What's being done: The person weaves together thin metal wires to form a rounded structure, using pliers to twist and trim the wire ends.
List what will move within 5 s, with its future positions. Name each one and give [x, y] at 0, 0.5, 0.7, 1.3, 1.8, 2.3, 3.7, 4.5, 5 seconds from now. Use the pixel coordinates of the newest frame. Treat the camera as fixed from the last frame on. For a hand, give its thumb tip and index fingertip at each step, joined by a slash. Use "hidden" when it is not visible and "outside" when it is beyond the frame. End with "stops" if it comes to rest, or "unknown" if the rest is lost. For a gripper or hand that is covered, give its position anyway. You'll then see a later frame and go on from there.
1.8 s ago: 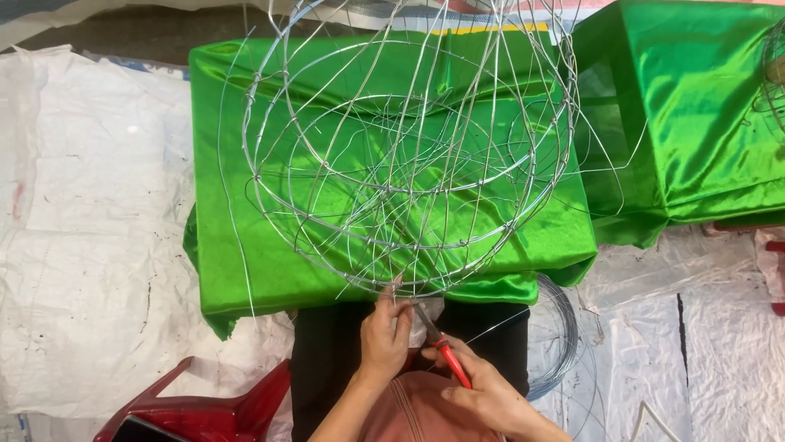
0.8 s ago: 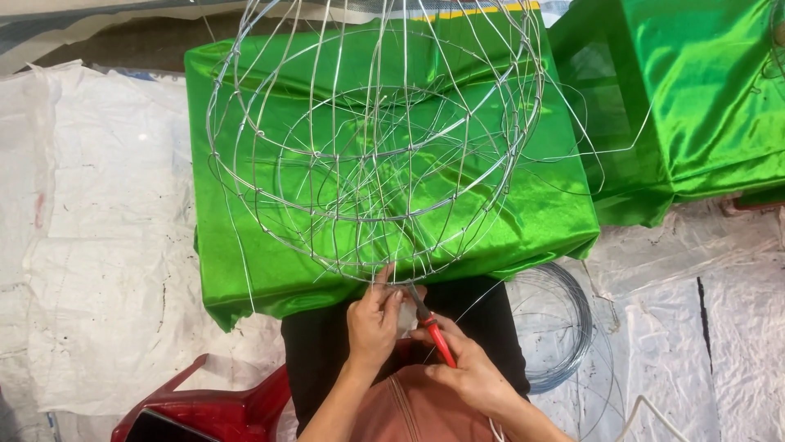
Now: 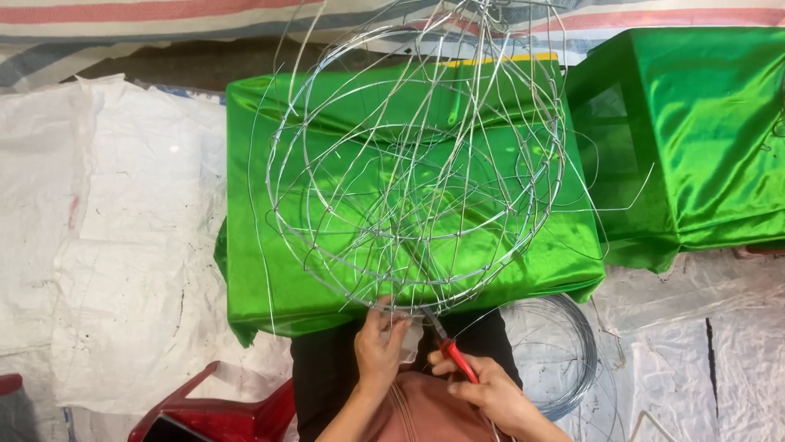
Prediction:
rounded silver wire frame: [417, 160] [424, 145] [425, 143] [434, 134] [429, 136] [398, 149] [400, 159] [407, 160] [409, 165]
red-handled pliers: [450, 347] [454, 341] [455, 340] [474, 327] [467, 324] [467, 335] stops
left hand: [405, 319]/[390, 296] [410, 319]/[373, 308] [408, 315]/[384, 309] [422, 309]/[412, 299] [420, 285]/[404, 291] [418, 298]/[409, 292] [408, 306]/[398, 277] [410, 310]/[387, 275] [413, 305]/[395, 279]
right hand: [451, 392]/[435, 374] [461, 391]/[443, 377] [464, 389]/[446, 376] [490, 377]/[467, 366] [479, 377]/[457, 365] [475, 387]/[454, 371] [481, 385]/[462, 369] [482, 385]/[461, 368] [481, 381]/[454, 363]

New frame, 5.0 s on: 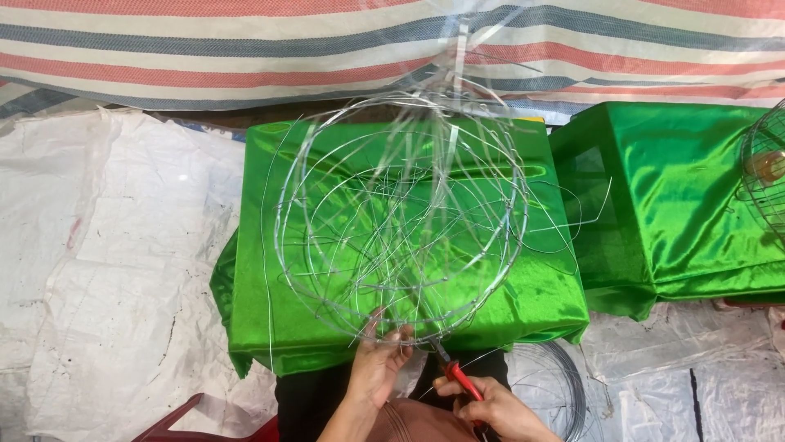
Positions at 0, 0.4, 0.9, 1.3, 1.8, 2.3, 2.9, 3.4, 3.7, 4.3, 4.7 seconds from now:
rounded silver wire frame: [402, 203] [406, 203] [404, 200] [405, 205] [413, 209] [412, 208] [405, 186] [401, 173] [420, 178] stops
red-handled pliers: [453, 370] [449, 380] [436, 377] [426, 372] [422, 374] [422, 375] [434, 367] [515, 314] [514, 260] stops
left hand: [400, 337]/[384, 310] [400, 335]/[387, 308] [401, 329]/[388, 303] [395, 326]/[385, 303] [394, 326]/[382, 304] [392, 326]/[382, 304] [395, 318]/[390, 292] [383, 307]/[381, 296] [360, 343]/[345, 317] [371, 312]/[351, 291] [426, 183]/[419, 149]
right hand: [464, 418]/[437, 398] [466, 431]/[439, 388] [438, 425]/[418, 388] [430, 417]/[412, 384] [431, 416]/[411, 403] [430, 411]/[413, 400] [442, 420]/[422, 376] [503, 347]/[505, 318] [505, 292]/[521, 269] [475, 320]/[478, 302] [477, 307]/[482, 285]

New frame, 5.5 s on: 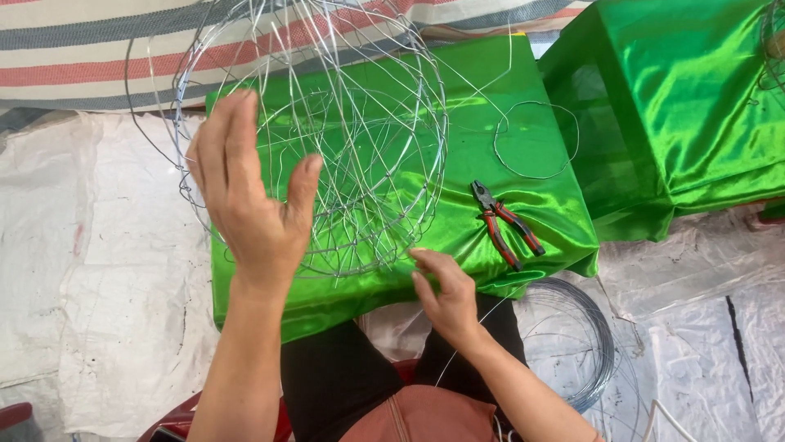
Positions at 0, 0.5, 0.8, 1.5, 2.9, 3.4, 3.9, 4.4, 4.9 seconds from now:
rounded silver wire frame: [316, 123] [325, 117] [331, 115] [329, 117] [308, 128] [321, 117] [319, 119] [333, 107] [327, 111]
left hand: [315, 159]/[251, 96] [388, 253]/[378, 235] [398, 238]/[371, 228] [384, 237]/[352, 223] [360, 227]/[314, 197] [360, 226]/[321, 202] [334, 237]/[290, 208] [358, 190]/[342, 204] [351, 177]/[336, 192]
right hand: [414, 273]/[412, 252] [377, 258]/[391, 227] [370, 258]/[378, 240] [384, 267]/[391, 228] [358, 224]/[348, 212] [362, 215]/[363, 219] [368, 224]/[364, 216] [376, 222]/[371, 211] [490, 241]/[488, 232]

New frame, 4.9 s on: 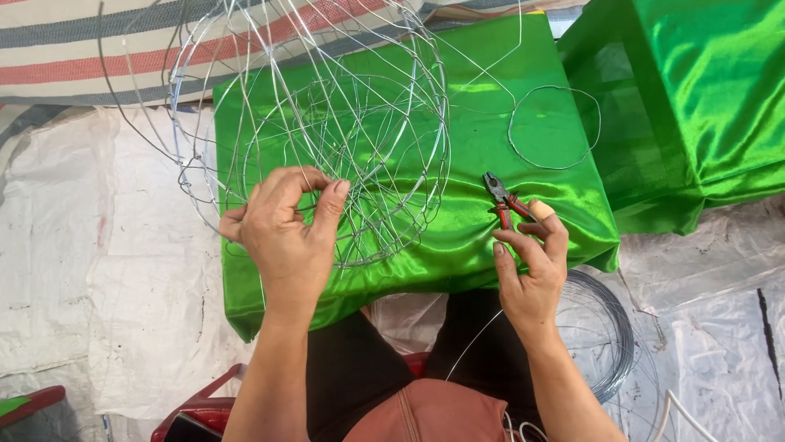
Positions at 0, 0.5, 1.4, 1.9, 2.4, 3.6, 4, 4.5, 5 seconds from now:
rounded silver wire frame: [312, 118] [312, 125] [285, 141] [285, 151] [286, 152] [292, 144] [292, 146] [301, 147] [301, 134]
red-handled pliers: [509, 206] [510, 212] [529, 226] [433, 305] [383, 273] [381, 269] [396, 278] [392, 268] [390, 262]
left hand: [348, 181]/[333, 197] [337, 180]/[338, 203] [323, 186]/[324, 223] [331, 192]/[319, 229] [333, 195]/[323, 238] [327, 189]/[327, 237] [328, 187]/[338, 211] [344, 191]/[346, 196] [346, 188]/[346, 195]
right hand: [499, 243]/[497, 234] [508, 249]/[508, 239] [544, 242]/[539, 235] [440, 363]/[412, 310] [401, 329]/[377, 286] [392, 323]/[369, 300] [410, 339]/[395, 304] [398, 328]/[397, 294] [391, 314]/[385, 280]

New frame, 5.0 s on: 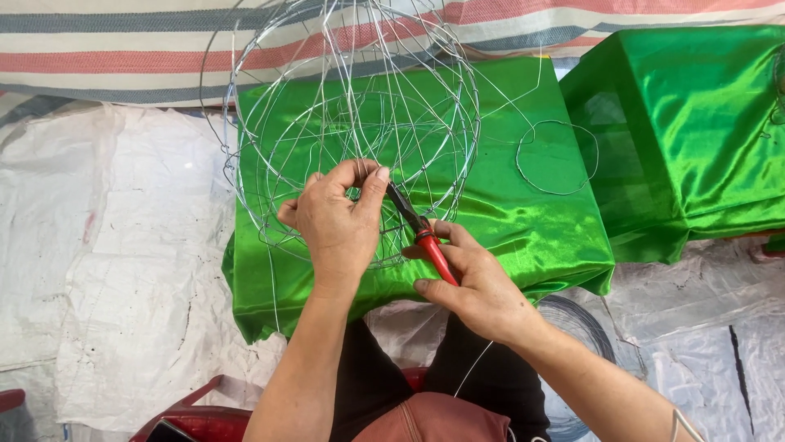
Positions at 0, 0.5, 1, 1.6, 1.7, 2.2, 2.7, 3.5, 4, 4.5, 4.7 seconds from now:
rounded silver wire frame: [353, 120] [351, 125] [348, 124] [349, 123] [350, 122] [350, 122] [348, 124] [345, 130] [340, 136] [356, 138] [356, 138]
red-handled pliers: [424, 236] [428, 230] [427, 228] [429, 233] [433, 239] [430, 236] [429, 237] [534, 222] [527, 220] stops
left hand: [386, 171]/[384, 178] [386, 168]/[383, 191] [383, 165]/[375, 196] [383, 166]/[375, 198] [383, 168]/[378, 201] [381, 170]/[375, 201] [380, 169]/[377, 201] [390, 194]/[369, 161] [375, 204]/[326, 165] [327, 294]/[299, 287] [340, 297]/[330, 290]
right hand: [418, 286]/[410, 259] [420, 279]/[413, 255] [417, 278]/[409, 256] [417, 281]/[407, 257] [419, 289]/[408, 262] [415, 288]/[404, 259] [419, 285]/[403, 263] [517, 244]/[533, 244] [466, 263]/[473, 245] [429, 293]/[427, 278] [424, 301]/[421, 286]

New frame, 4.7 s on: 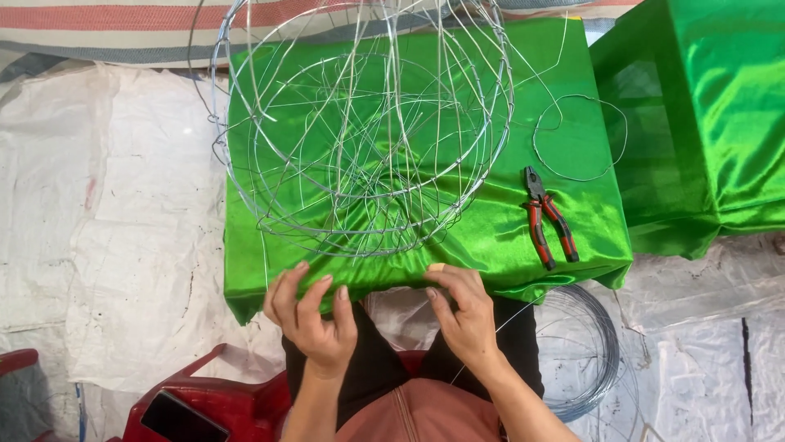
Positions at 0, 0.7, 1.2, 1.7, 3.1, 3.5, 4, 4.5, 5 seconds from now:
left hand: [339, 288]/[328, 279] [367, 183]/[352, 140] [377, 193]/[367, 157] [367, 185]/[361, 140] [392, 187]/[401, 182] [397, 190]/[401, 189] [397, 193]/[398, 186] [415, 174]/[392, 188] [399, 164]/[391, 190]
right hand: [429, 290]/[426, 275] [439, 289]/[436, 273] [444, 239]/[432, 229] [402, 207]/[390, 193] [410, 206]/[405, 194] [407, 209]/[411, 197] [405, 209]/[402, 201] [422, 204]/[431, 183] [433, 218]/[434, 197]

